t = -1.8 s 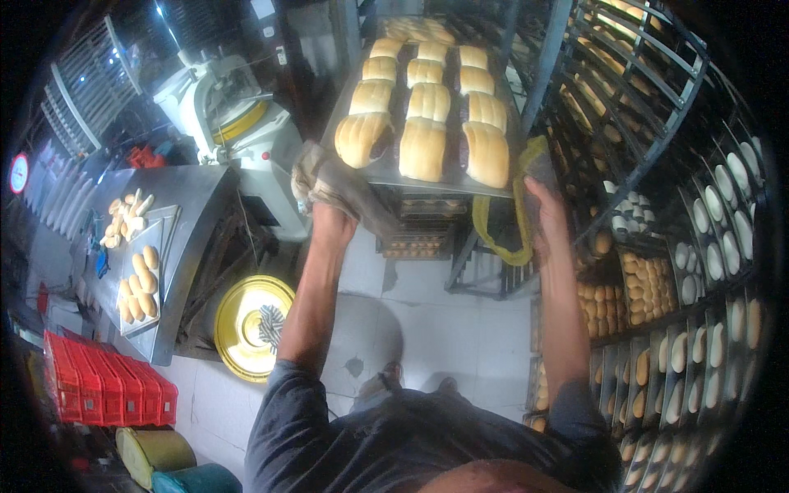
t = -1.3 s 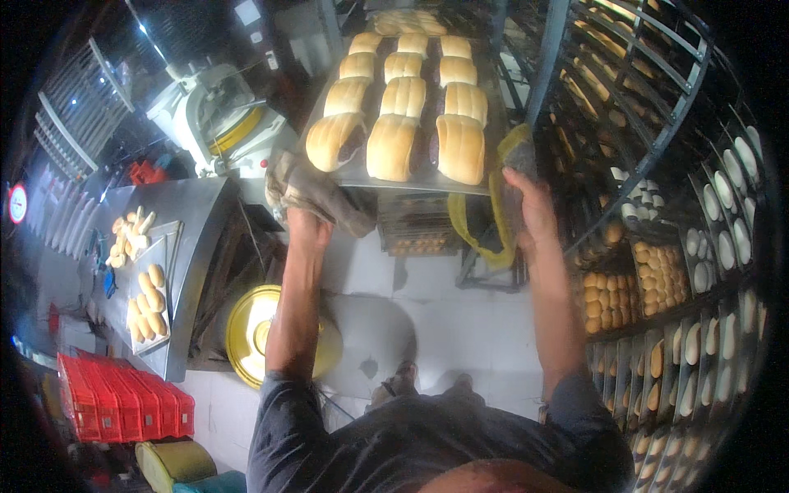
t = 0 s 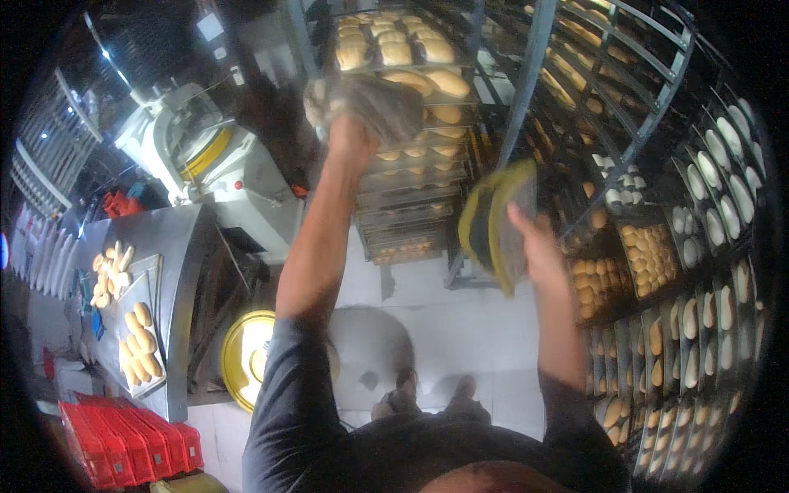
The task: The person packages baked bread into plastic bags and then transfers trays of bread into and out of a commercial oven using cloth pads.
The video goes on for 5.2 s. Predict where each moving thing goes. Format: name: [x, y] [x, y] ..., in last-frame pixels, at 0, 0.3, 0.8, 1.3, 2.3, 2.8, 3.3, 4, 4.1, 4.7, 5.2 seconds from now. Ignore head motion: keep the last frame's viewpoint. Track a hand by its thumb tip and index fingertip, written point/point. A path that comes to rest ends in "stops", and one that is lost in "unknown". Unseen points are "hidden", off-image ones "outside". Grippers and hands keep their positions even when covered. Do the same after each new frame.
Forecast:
beige cloth: [366, 108] [483, 226] [606, 432] outside hidden hidden outside outside outside [352, 397] [339, 211]
round yellow-rimmed pot holder: [499, 224] [510, 349] [562, 477] hidden hidden hidden outside outside outside [578, 404] [528, 206]
metal tray of purple-filled buns: hidden hidden hidden hidden hidden hidden hidden hidden hidden [533, 328] [443, 119]
left hand: [372, 99]/[381, 95] [459, 213]/[490, 206] [617, 421]/[615, 421] outside unknown
right hand: [519, 208]/[515, 207] [522, 340]/[517, 333] [569, 478]/[555, 470] outside unknown

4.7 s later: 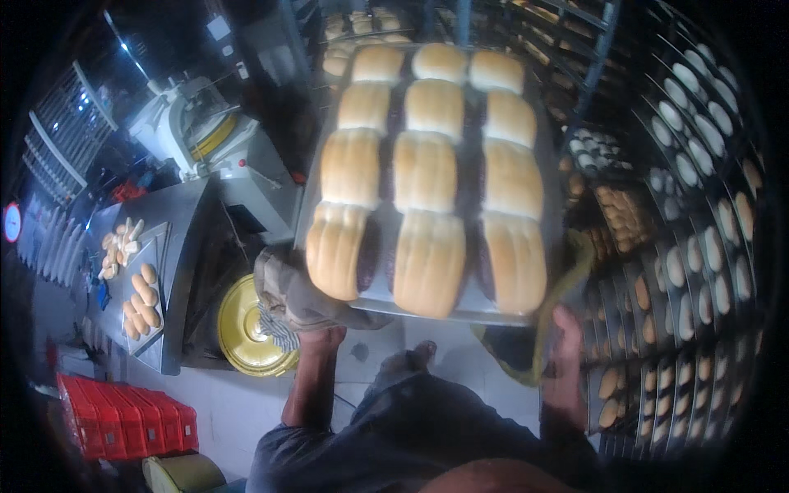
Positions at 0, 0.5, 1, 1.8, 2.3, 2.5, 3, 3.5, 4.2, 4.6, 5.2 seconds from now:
beige cloth: [308, 293] [304, 152] [322, 107] [344, 102] [569, 368] [582, 453] hidden hidden [640, 490] [609, 461] [397, 304]
round yellow-rimmed pot holder: [542, 314] [454, 131] [439, 106] [477, 212] [547, 453] outside outside hidden outside outside [587, 447]
metal tray of purple-filled buns: [432, 179] [369, 76] [367, 55] [373, 43] stops
metal tray of purple-filled buns: hidden hidden hidden hidden hidden hidden hidden hidden hidden outside [609, 250]
left hand: [307, 281]/[321, 257] [286, 141]/[299, 131] [304, 87]/[318, 81] [346, 113]/[335, 93] [571, 351]/[583, 355] [602, 442]/[594, 451] unknown
right hand: [559, 310]/[545, 294] [472, 101]/[457, 99] [464, 73]/[450, 76] [501, 200]/[490, 203] [549, 454]/[534, 449] outside unknown

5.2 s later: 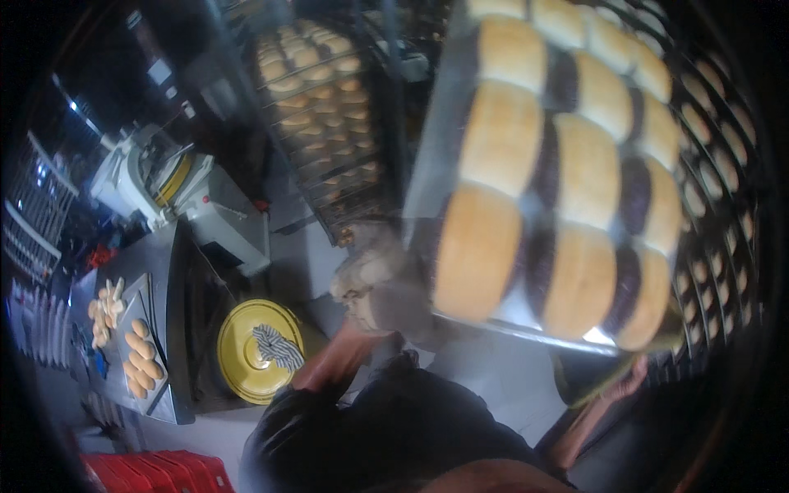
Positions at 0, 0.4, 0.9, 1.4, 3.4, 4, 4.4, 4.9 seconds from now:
beige cloth: [388, 281] [261, 241] [260, 145] [252, 106] [581, 409] [583, 430] [581, 422] [596, 450]
round yellow-rimmed pot holder: [610, 367] [467, 191] [403, 103] [352, 69] [580, 426] [580, 446] [581, 451] [596, 487]
metal tray of purple-filled buns: [561, 173] [316, 105] [302, 66] [293, 36] hidden hidden hidden hidden
left hand: [388, 291]/[401, 264] [261, 248]/[267, 228] [252, 138]/[255, 130] [249, 118]/[248, 109] [589, 402]/[590, 405] [591, 427]/[594, 427] [585, 424]/[590, 424] [592, 455]/[596, 453]
right hand: [640, 354]/[638, 334] [482, 165]/[473, 156] [413, 71]/[404, 73] [357, 39]/[356, 46] unknown

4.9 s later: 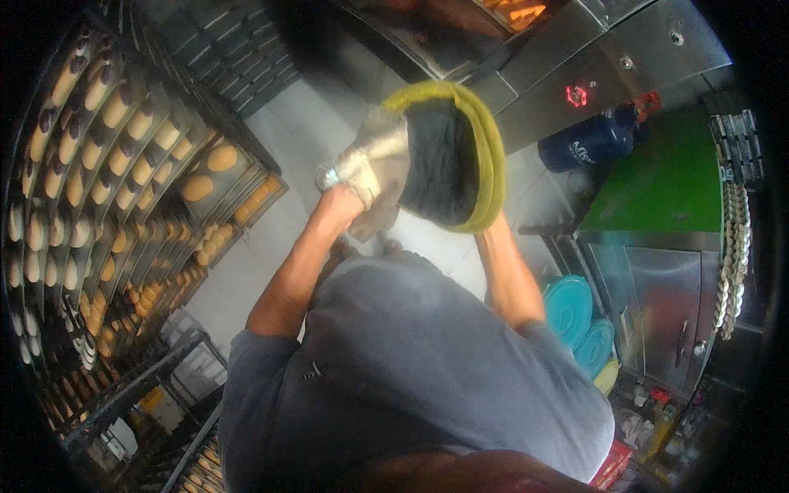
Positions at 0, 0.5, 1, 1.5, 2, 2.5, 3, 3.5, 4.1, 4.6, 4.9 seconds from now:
beige cloth: [372, 170] [357, 179] [280, 201] [258, 222] [277, 322] [278, 318] [277, 298] [276, 304] [270, 295] [274, 292] [278, 292]
round yellow-rimmed pot holder: [444, 158] [443, 190] [379, 187] [440, 55] [440, 59] [432, 56] stops
left hand: [380, 179]/[380, 162] [351, 169]/[359, 159] [252, 210]/[275, 187] [260, 232]/[259, 225] [281, 320]/[273, 315] [281, 318]/[276, 315] [273, 294]/[274, 296] [276, 306]/[272, 297] [275, 299]/[276, 291] [277, 289]/[275, 286] [284, 295]/[284, 293]
right hand: [508, 132]/[451, 124] [500, 165]/[444, 154] [447, 143]/[388, 139] [410, 71]/[429, 29] [417, 67]/[415, 34] [421, 69]/[405, 37] [413, 61]/[409, 30] [411, 62]/[411, 34] stops

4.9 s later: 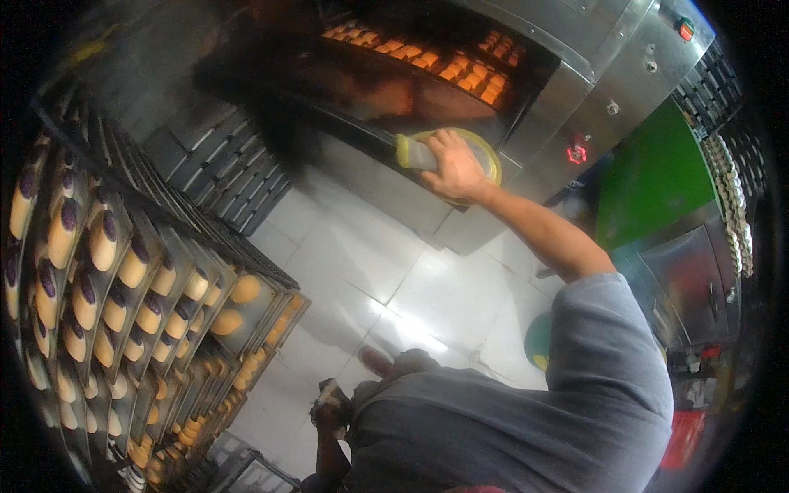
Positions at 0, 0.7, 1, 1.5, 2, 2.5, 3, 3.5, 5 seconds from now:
beige cloth: [332, 407] [334, 405] [334, 407] [335, 396] [296, 206] [366, 129] [381, 129] [373, 130] [312, 71]
round yellow-rimmed pot holder: [449, 160] [453, 164] [449, 162] [449, 162] [443, 161] [447, 166] [574, 118] [665, 49] [665, 80]
left hand: [339, 408]/[338, 406] [341, 405]/[338, 400] [349, 408]/[350, 399] [324, 385]/[322, 379] [303, 213]/[298, 204] [378, 144]/[362, 116] [395, 134]/[380, 114] [390, 136]/[370, 115] [301, 57]/[306, 53]
right hand: [427, 172]/[425, 142] [430, 173]/[427, 142] [427, 173]/[424, 143] [427, 173]/[423, 145] [419, 172]/[425, 139] [420, 185]/[424, 148] [572, 138]/[575, 114] [670, 67]/[669, 40] [673, 92]/[678, 81]

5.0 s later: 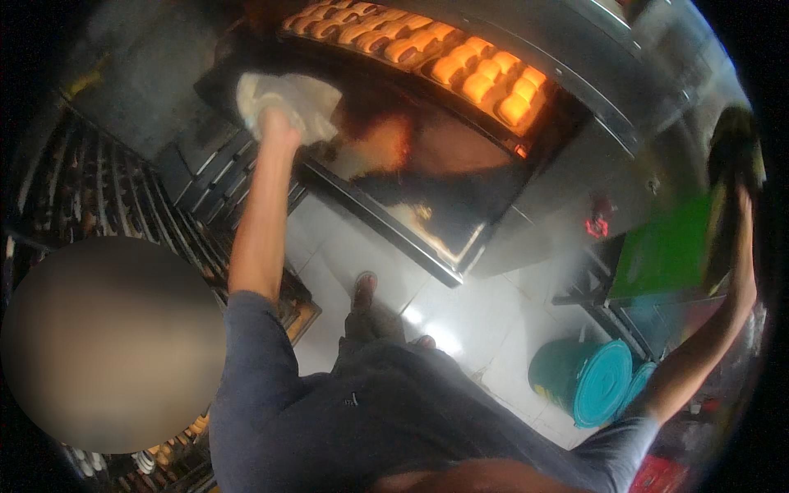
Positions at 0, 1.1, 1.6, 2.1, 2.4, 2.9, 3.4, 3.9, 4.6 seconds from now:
beige cloth: [290, 106] [327, 54] [355, 56] [300, 77] [273, 98] [236, 107] [206, 193] [271, 338] outside
round yellow-rimmed pot holder: [732, 166] [487, 186] [470, 191] [369, 110] [337, 129] [307, 150] [303, 247] [443, 347] [504, 419]
metal tray of purple-filled buns: [397, 37] [368, 45] [368, 46] [332, 46] [316, 58] [291, 71] [274, 145] [338, 282] outside
left hand: [273, 93]/[283, 83] [348, 46]/[349, 45] [356, 37]/[355, 33] [296, 59]/[302, 56] [266, 81]/[277, 75] [230, 90]/[239, 85] [193, 177]/[202, 167] [248, 336]/[265, 314] outside
right hand: [740, 195]/[747, 168] [483, 181]/[504, 190] [476, 185]/[486, 192] [389, 77]/[376, 81] [350, 96]/[349, 98] [314, 117]/[313, 117] [306, 213]/[313, 206] [435, 329]/[436, 308] [499, 425]/[481, 403]

